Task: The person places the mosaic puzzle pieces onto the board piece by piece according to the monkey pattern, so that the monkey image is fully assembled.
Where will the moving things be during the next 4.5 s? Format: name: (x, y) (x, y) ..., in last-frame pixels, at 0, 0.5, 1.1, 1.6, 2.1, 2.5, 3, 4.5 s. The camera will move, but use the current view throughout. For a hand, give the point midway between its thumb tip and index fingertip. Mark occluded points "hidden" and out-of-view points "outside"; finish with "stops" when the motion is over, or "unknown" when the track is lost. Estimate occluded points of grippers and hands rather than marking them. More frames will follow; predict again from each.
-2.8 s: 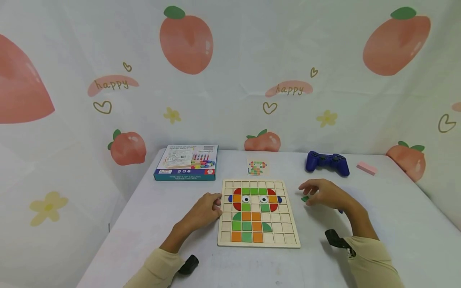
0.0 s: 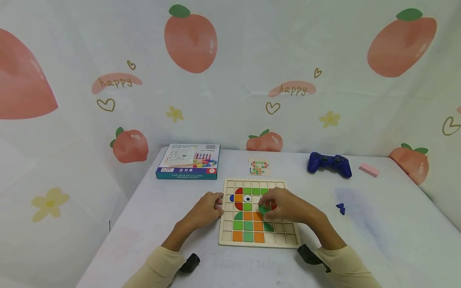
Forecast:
green quarter-circle puzzle piece: (264, 210) (244, 224) (228, 232) stops
right hand: (260, 214) (240, 228) (224, 238) (223, 239) (222, 240) (232, 229) (259, 207) (331, 198)

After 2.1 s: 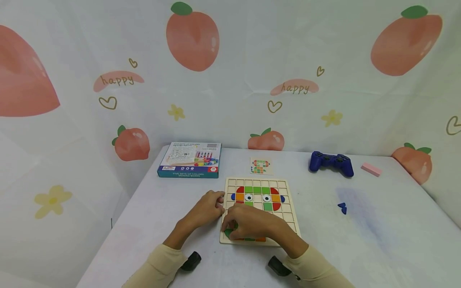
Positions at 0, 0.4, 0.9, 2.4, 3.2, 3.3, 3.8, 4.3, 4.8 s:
blue semicircle puzzle piece: (341, 206) (341, 206) (341, 206) hidden (342, 205) (341, 205) (339, 204) (338, 203) (330, 197)
right hand: (223, 239) (233, 228) (260, 206) (333, 198) (342, 202) (341, 202) (336, 203) (336, 205) (328, 200)

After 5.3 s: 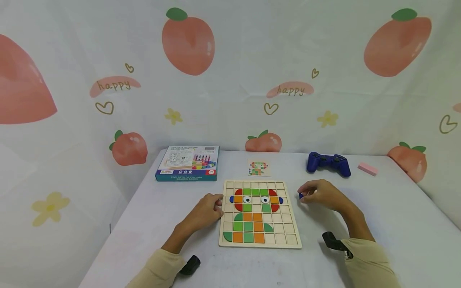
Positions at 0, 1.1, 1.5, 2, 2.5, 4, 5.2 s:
blue semicircle puzzle piece: (301, 195) (254, 211) (241, 218) (230, 223) (229, 225) stops
right hand: (299, 199) (250, 215) (236, 223) (225, 228) (224, 230) (274, 203) (328, 199)

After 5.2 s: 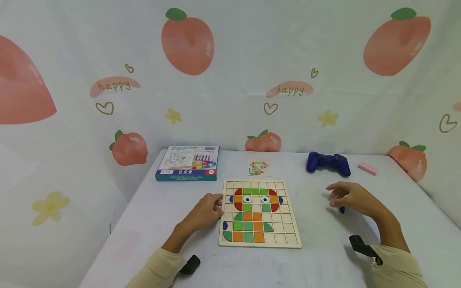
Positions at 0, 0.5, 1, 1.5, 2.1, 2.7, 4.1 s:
blue semicircle puzzle piece: (342, 210) (342, 209) (342, 209) (337, 210) (334, 209) (332, 209) (301, 204)
right hand: (327, 199) (340, 204) (341, 206) (333, 207) (335, 208) (332, 211) (299, 207)

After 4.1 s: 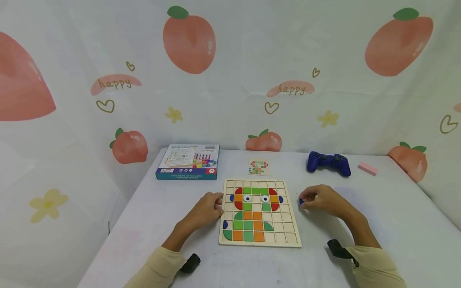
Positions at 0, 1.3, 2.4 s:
blue semicircle puzzle piece: (301, 203) (244, 210) (228, 214)
right hand: (299, 206) (241, 214) (223, 217)

